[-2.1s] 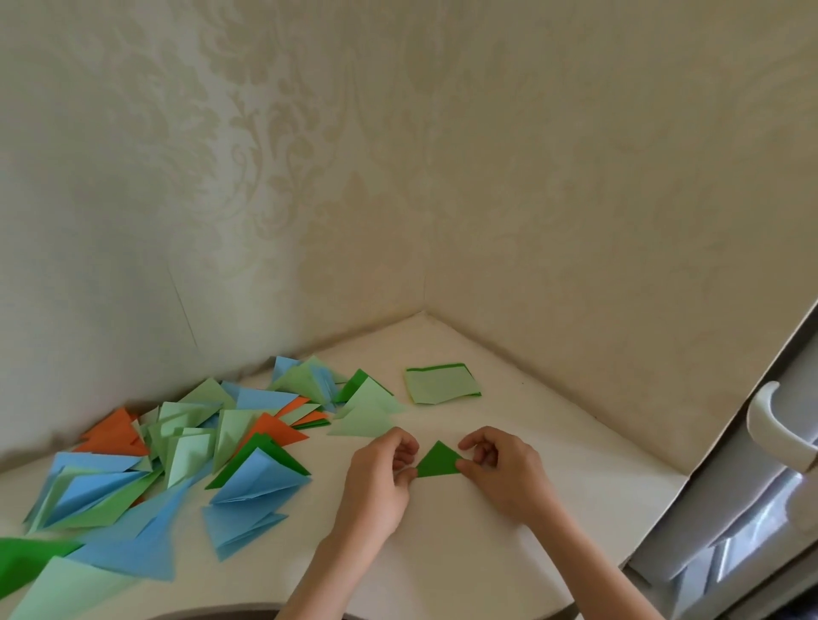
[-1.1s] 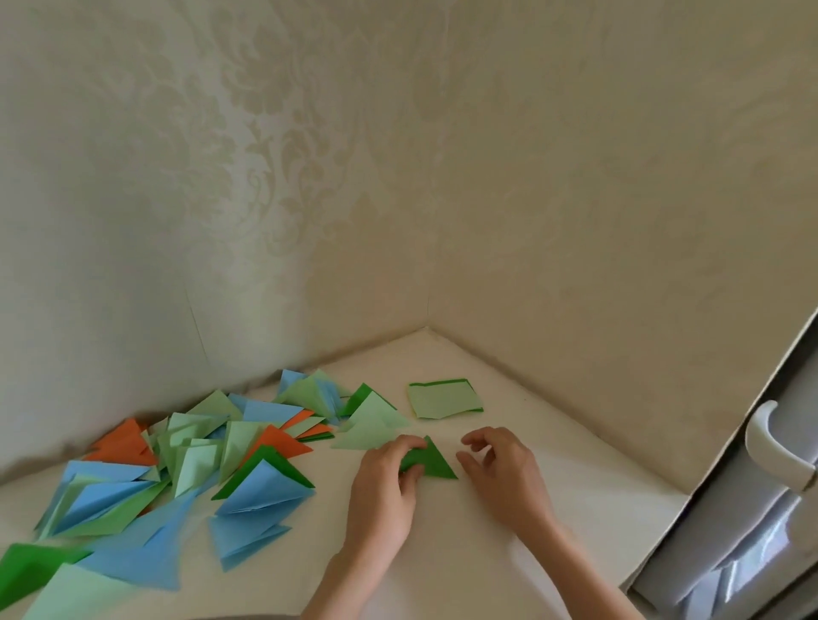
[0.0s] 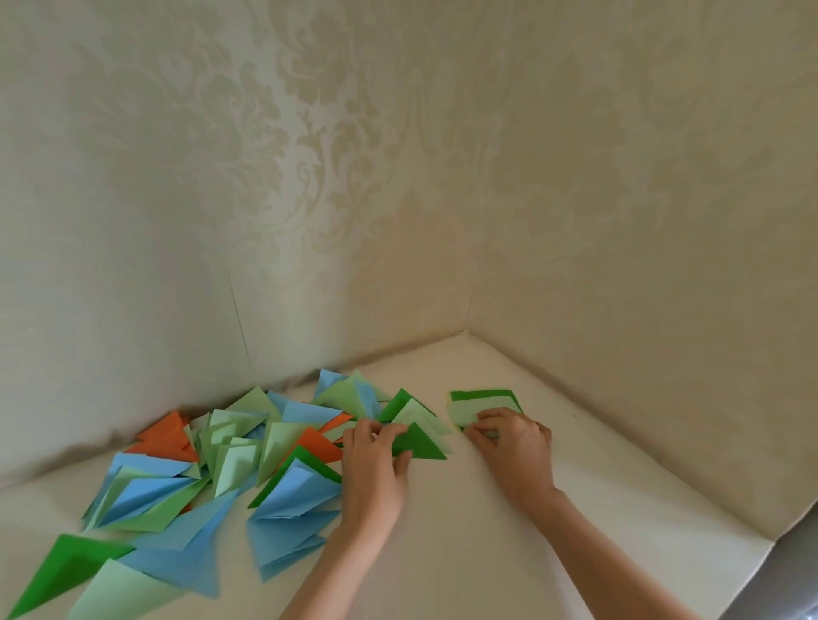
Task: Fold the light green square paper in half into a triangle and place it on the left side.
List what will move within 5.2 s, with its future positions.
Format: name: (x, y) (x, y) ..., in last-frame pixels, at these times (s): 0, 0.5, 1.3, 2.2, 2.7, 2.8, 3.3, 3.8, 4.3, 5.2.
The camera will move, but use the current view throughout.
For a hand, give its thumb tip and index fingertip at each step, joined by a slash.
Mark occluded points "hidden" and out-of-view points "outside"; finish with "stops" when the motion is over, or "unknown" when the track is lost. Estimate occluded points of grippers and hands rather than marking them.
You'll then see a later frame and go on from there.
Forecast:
dark green paper: (418, 444) (388, 450) (411, 443) stops
light green paper: (482, 410) (509, 428) (502, 436) (518, 473) (517, 480) (517, 481) (517, 483) (520, 484) (517, 492) (514, 492)
left hand: (406, 447)/(404, 423) (459, 470)/(463, 442) (471, 485)/(473, 449) (517, 493)/(501, 494) (513, 497)/(503, 491) (514, 496)/(503, 492) (477, 496)/(502, 482) (498, 498)/(504, 496) (507, 505)/(502, 482) (498, 501)/(499, 477)
right hand: (470, 428)/(469, 429) (509, 442)/(515, 440) (520, 455)/(525, 450) (513, 503)/(521, 483) (509, 502)/(517, 478) (513, 506)/(518, 483) (514, 510)/(521, 508) (534, 520)/(537, 501) (529, 509)/(537, 520) (532, 515)/(539, 501)

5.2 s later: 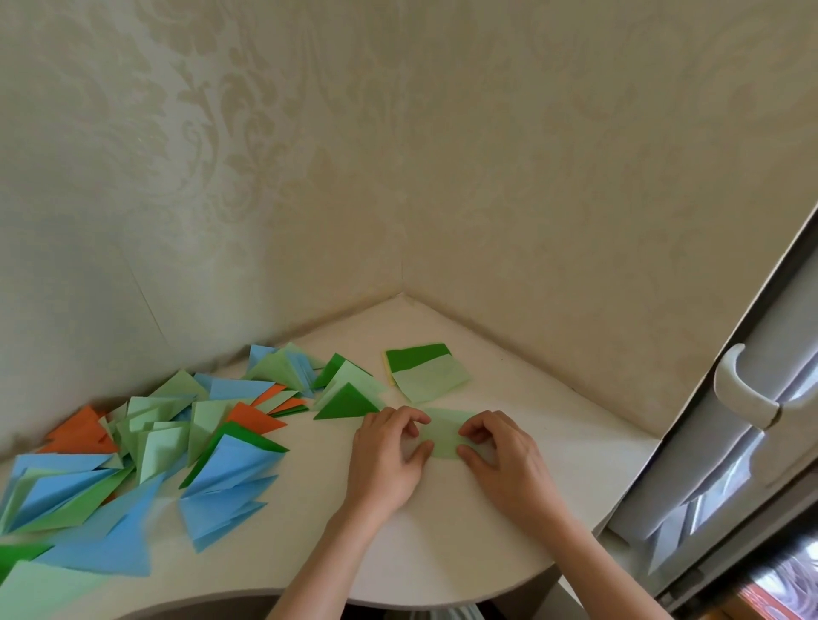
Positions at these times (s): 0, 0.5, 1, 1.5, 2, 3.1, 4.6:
light green paper: (444, 433) (449, 428) (429, 453) (421, 438) (418, 433) (414, 438) (372, 415)
light green paper: (431, 378) (431, 378) (431, 378) (431, 378) (431, 378) (431, 378) (436, 399)
left hand: (430, 444)/(430, 422) (453, 460)/(453, 432) (454, 479)/(430, 434) (399, 455)/(400, 447) (421, 447)/(403, 422) (422, 445)/(403, 417) (371, 414)/(374, 395)
right hand: (461, 451)/(466, 438) (468, 439)/(466, 432) (451, 436)/(442, 450) (438, 440)/(444, 439) (422, 435)/(445, 436) (436, 432)/(449, 432) (441, 414)/(439, 411)

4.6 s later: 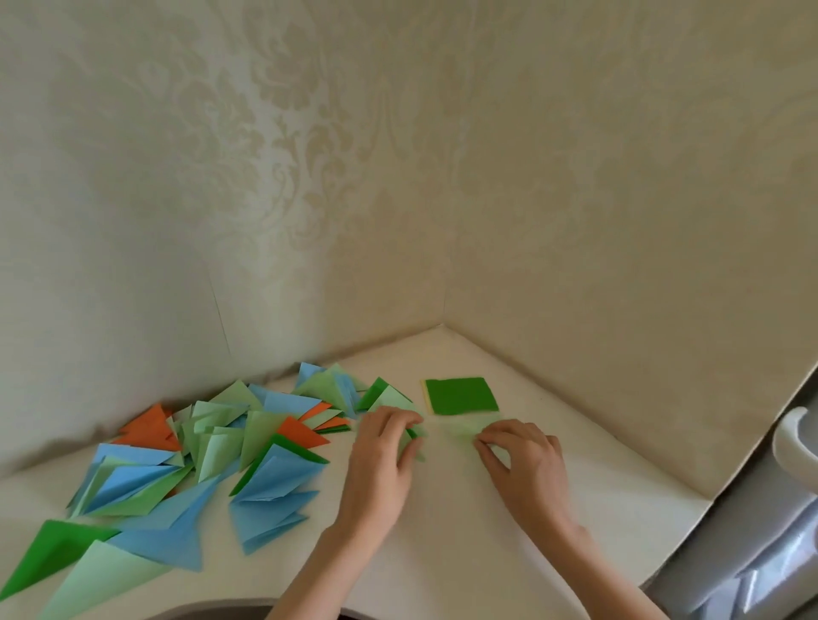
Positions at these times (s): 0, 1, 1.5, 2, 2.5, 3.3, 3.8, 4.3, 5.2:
light green paper: (412, 441) (386, 437) stops
light green paper: (476, 432) (485, 459) (483, 462) (479, 460) (478, 466) (476, 465) (475, 469) (482, 484) (445, 478)
left hand: (413, 441)/(417, 421) (473, 474)/(472, 452) (453, 474)/(468, 454) (451, 481)/(465, 457) (470, 475)/(471, 468) (470, 473)/(459, 454) (443, 470)/(459, 454) (500, 500)/(477, 448) (440, 481)/(436, 461)
right hand: (480, 447)/(479, 445) (477, 474)/(484, 453) (490, 478)/(481, 460) (492, 472)/(491, 479) (492, 498)/(489, 490) (484, 486)/(496, 485) (492, 488)/(493, 477) (502, 461)/(512, 445) (460, 476)/(467, 486)

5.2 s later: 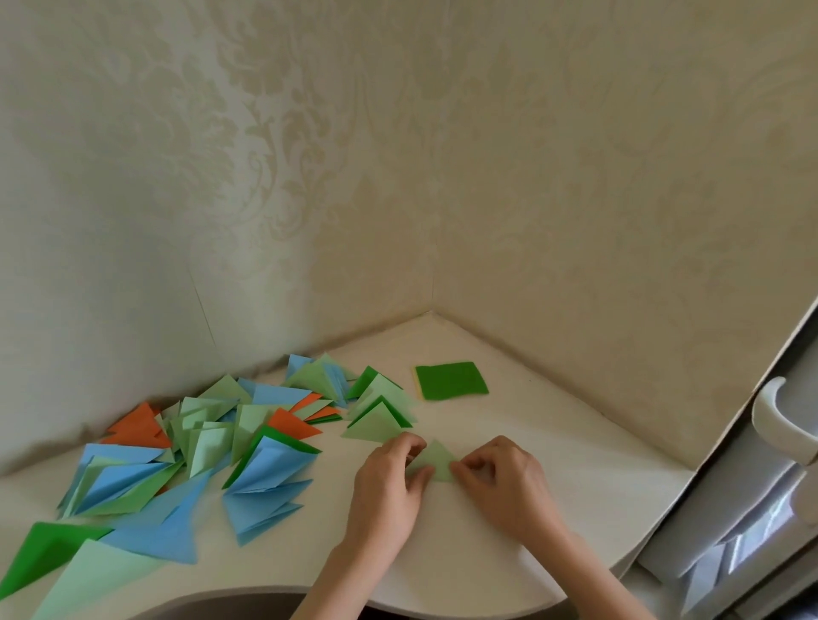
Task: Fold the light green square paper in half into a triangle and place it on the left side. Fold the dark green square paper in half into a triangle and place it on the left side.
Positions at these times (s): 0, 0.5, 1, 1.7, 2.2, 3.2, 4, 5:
light green paper: (436, 461) (434, 463) (432, 466) (434, 462) (388, 435) (404, 418) hidden hidden
dark green paper: (451, 380) (451, 380) (451, 380) (451, 380) (447, 379) (460, 401) (480, 440) (479, 442)
left hand: (431, 464)/(426, 446) (430, 464)/(424, 435) (402, 466)/(414, 445) (426, 459)/(425, 442) (378, 436)/(374, 427) (408, 433)/(410, 404) (469, 469)/(466, 443) (444, 464)/(466, 446)
right hand: (451, 459)/(458, 468) (444, 462)/(464, 464) (459, 464)/(467, 464) (457, 461)/(467, 464) (432, 396)/(441, 364) (469, 416)/(471, 410) (475, 470)/(476, 465) (477, 473)/(476, 469)

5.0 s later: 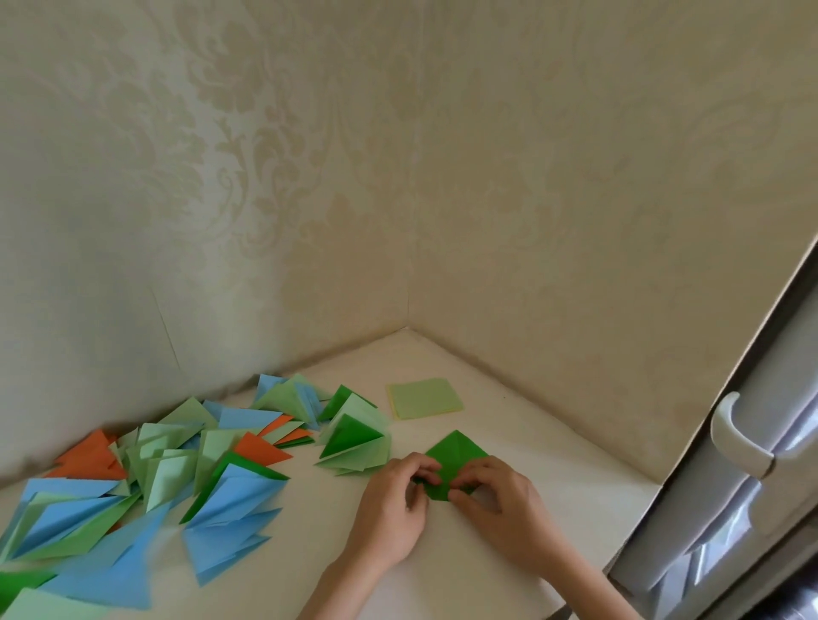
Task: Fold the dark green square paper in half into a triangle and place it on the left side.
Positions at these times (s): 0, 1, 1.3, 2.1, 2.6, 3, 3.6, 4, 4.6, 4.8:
dark green paper: (454, 463) (450, 470) (449, 470) (456, 470) (438, 484) (431, 478) (439, 472) stops
left hand: (419, 487)/(441, 467) (440, 475)/(437, 457) (444, 482)/(435, 455) (434, 484)/(455, 460) (463, 521)/(440, 468) (434, 496)/(429, 484) (440, 475)/(427, 456) (425, 479)/(413, 448) (452, 487)/(424, 456) (450, 479)/(436, 454)
right hand: (452, 495)/(451, 490) (452, 491)/(463, 496) (452, 492)/(471, 497) (460, 484)/(461, 462) (462, 473)/(457, 447) (445, 481)/(440, 464) (453, 473)/(470, 487) (451, 480)/(469, 468) (464, 483)/(471, 477) (466, 485)/(471, 479)

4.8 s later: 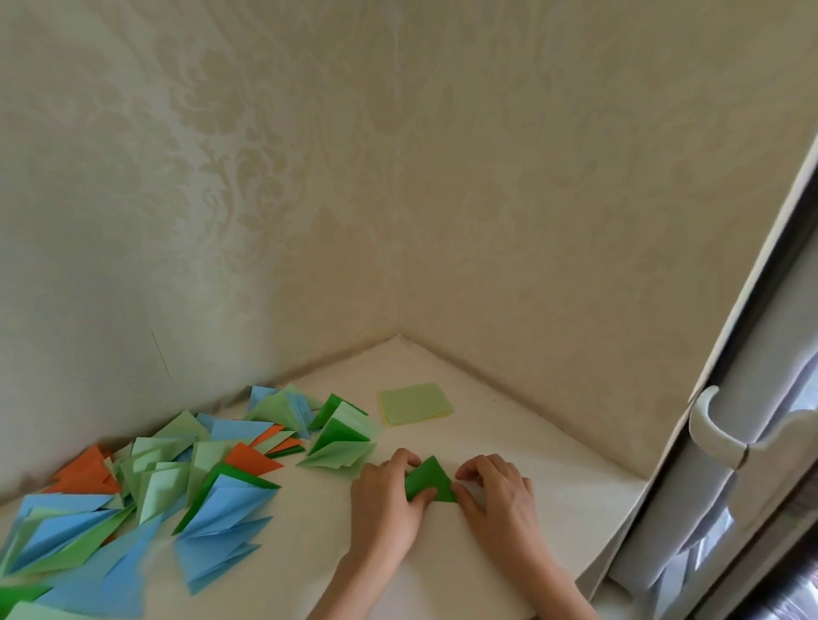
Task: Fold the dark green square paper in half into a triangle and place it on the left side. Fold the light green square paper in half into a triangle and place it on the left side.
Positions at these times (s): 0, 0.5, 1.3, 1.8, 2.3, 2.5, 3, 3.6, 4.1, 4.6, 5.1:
dark green paper: (431, 481) (358, 490) (351, 487) (336, 484) stops
light green paper: (415, 403) (415, 403) (411, 402) (445, 443) (469, 465) (468, 465) (466, 464) (467, 466) (452, 476) stops
left hand: (438, 483)/(424, 458) (347, 499)/(344, 472) (347, 477)/(337, 453) (423, 480)/(426, 453) (446, 501)/(448, 478) (452, 493)/(452, 472) (458, 489)/(455, 467) (439, 486)/(452, 467) (422, 494)/(443, 471) (435, 498)/(437, 496) (458, 483)/(442, 454)
right hand: (454, 487)/(459, 482) (446, 465)/(443, 457) (402, 412)/(399, 419) (442, 470)/(446, 466) (461, 494)/(457, 496) (456, 493)/(458, 486) (461, 495)/(466, 481) (461, 499)/(460, 485) (468, 494)/(468, 499) (468, 532)/(475, 518) (464, 495)/(479, 507)

